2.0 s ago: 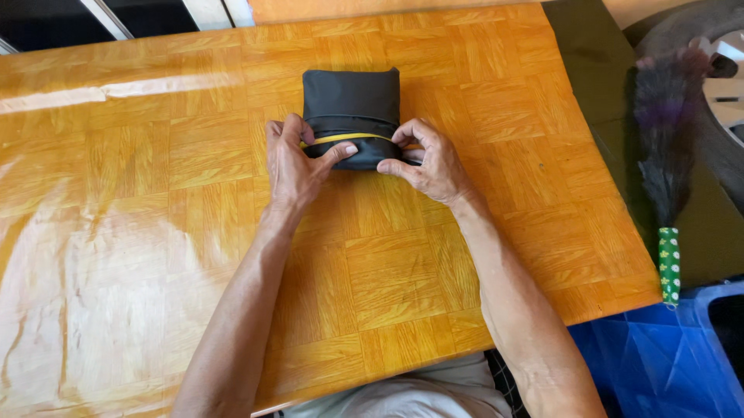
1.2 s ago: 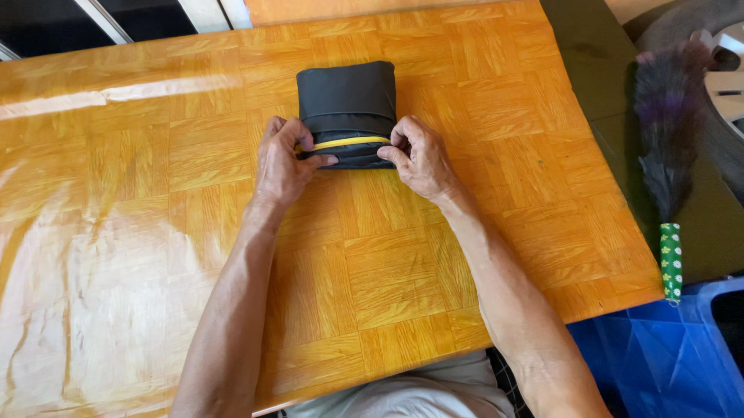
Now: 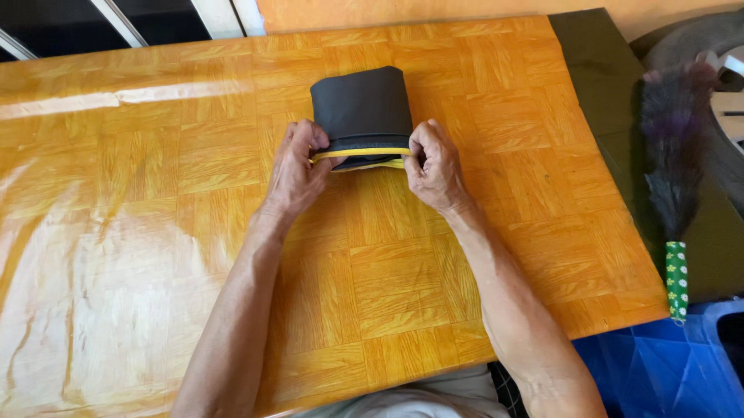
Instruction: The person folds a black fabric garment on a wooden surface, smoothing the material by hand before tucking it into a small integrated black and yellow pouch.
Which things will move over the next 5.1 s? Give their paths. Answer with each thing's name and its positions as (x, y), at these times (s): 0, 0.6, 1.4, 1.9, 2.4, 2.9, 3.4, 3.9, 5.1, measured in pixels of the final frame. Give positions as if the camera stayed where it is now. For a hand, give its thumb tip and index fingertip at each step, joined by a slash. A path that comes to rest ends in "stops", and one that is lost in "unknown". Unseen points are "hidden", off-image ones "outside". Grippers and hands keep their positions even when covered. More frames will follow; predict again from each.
black pouch with yellow zipper: (362, 117) (370, 120) (381, 124) (393, 198) (388, 197) (395, 149) (371, 179) (381, 185) (373, 171)
left hand: (342, 155)/(320, 144) (314, 154)/(311, 147) (339, 173)/(338, 165) (382, 180)/(371, 137) (410, 223)/(373, 137) (366, 115)/(366, 78) (358, 147)/(284, 112) (373, 123)/(360, 137) (384, 170)/(370, 124)
right hand: (410, 152)/(417, 153) (410, 163)/(420, 162) (425, 164)/(435, 167) (382, 162)/(400, 125) (375, 166)/(398, 130) (416, 124)/(408, 105) (375, 166)/(382, 144) (423, 119)/(405, 148) (362, 141)/(373, 122)

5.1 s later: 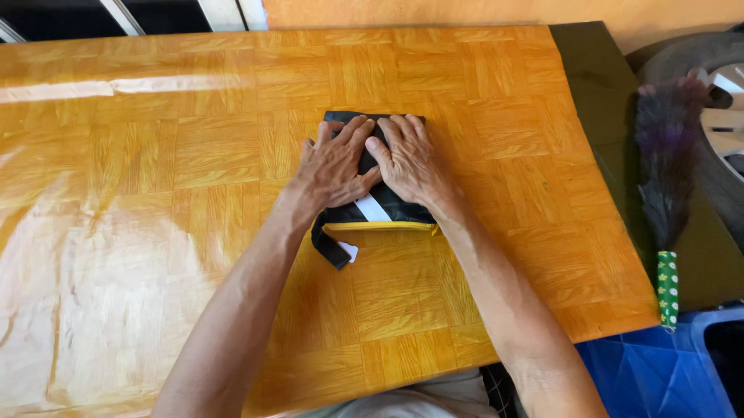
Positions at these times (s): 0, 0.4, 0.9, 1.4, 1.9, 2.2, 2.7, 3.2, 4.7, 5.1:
black pouch with yellow zipper: (374, 172) (375, 172) (374, 173) (376, 147) (378, 178) (375, 180) (374, 182) (374, 183) (350, 166) (351, 164)
left hand: (387, 171)/(373, 124) (380, 179)/(371, 124) (385, 180)/(371, 120) (372, 116)/(327, 78) (395, 177)/(388, 136) (382, 186)/(377, 132) (389, 185)/(375, 129) (385, 189)/(370, 132) (361, 219)/(296, 161) (357, 221)/(289, 166)
right hand: (365, 141)/(375, 123) (364, 153)/(381, 118) (370, 152)/(387, 112) (398, 123)/(394, 107) (426, 125)/(431, 96) (364, 157)/(387, 130) (361, 156)/(375, 126) (361, 165)/(375, 134) (388, 214)/(394, 149) (395, 212)/(416, 141)

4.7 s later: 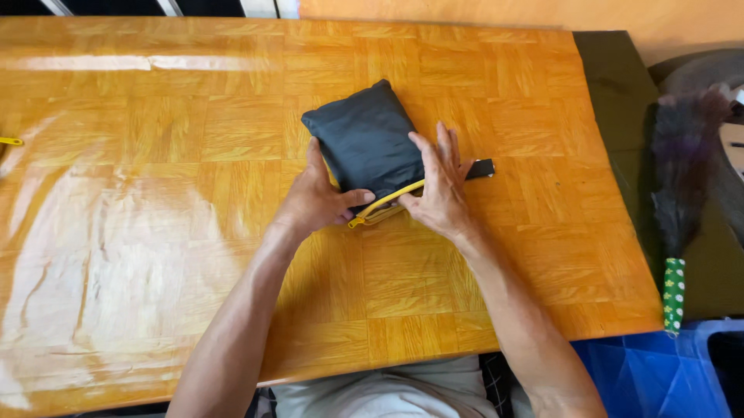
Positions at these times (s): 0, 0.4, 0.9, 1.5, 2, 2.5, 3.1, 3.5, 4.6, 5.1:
black pouch with yellow zipper: (367, 149) (369, 147) (367, 144) (368, 141) (370, 140) (370, 141) (373, 138) stops
left hand: (375, 200)/(316, 141) (371, 201)/(309, 145) (371, 199)/(309, 144) (375, 196)/(309, 144) (377, 196)/(311, 145) (376, 200)/(310, 147) (383, 199)/(316, 152) (383, 194)/(315, 153) (379, 192)/(321, 151) (378, 196)/(330, 151)
right hand: (400, 198)/(411, 135) (406, 198)/(433, 130) (412, 220)/(407, 219) (387, 213)/(382, 206) (413, 209)/(395, 198) (409, 215)/(401, 215) (365, 225)/(386, 219) (369, 220)/(385, 213) (386, 209)/(392, 215) (389, 210)/(394, 214)

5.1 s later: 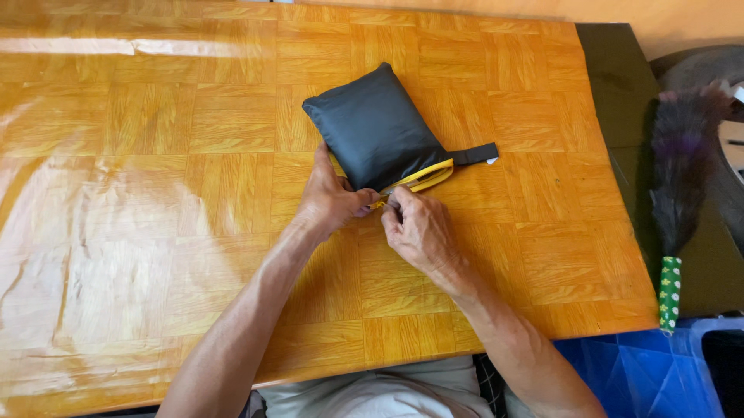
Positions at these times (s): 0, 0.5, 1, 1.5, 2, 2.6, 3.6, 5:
black pouch with yellow zipper: (375, 132) (379, 136) (379, 134) (376, 142) (376, 166) (376, 183) (358, 183) (384, 196)
left hand: (377, 194)/(328, 146) (383, 191)/(321, 144) (371, 195)/(317, 143) (360, 203)/(323, 140) (345, 230)/(325, 166) (365, 139)/(350, 133) (302, 109)/(319, 139) (360, 135)/(354, 124)
right hand: (389, 208)/(394, 213) (401, 203)/(404, 206) (418, 193)/(421, 199) (433, 202)/(435, 208) (446, 203)/(450, 200) (408, 112)/(393, 138) (368, 177)/(370, 158) (425, 130)/(414, 154)

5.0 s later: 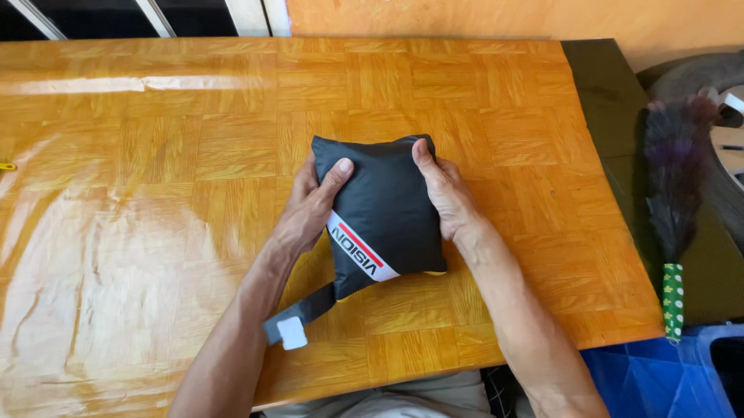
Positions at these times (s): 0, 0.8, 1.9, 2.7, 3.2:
left hand: (355, 157)/(350, 147) (405, 234)/(368, 153) (393, 215)/(373, 157) (386, 222)/(370, 157) (389, 204)/(348, 154)
right hand: (418, 149)/(409, 172) (377, 174)/(390, 132) (375, 170)/(392, 152) (375, 176)/(394, 149) (394, 171)/(424, 144)

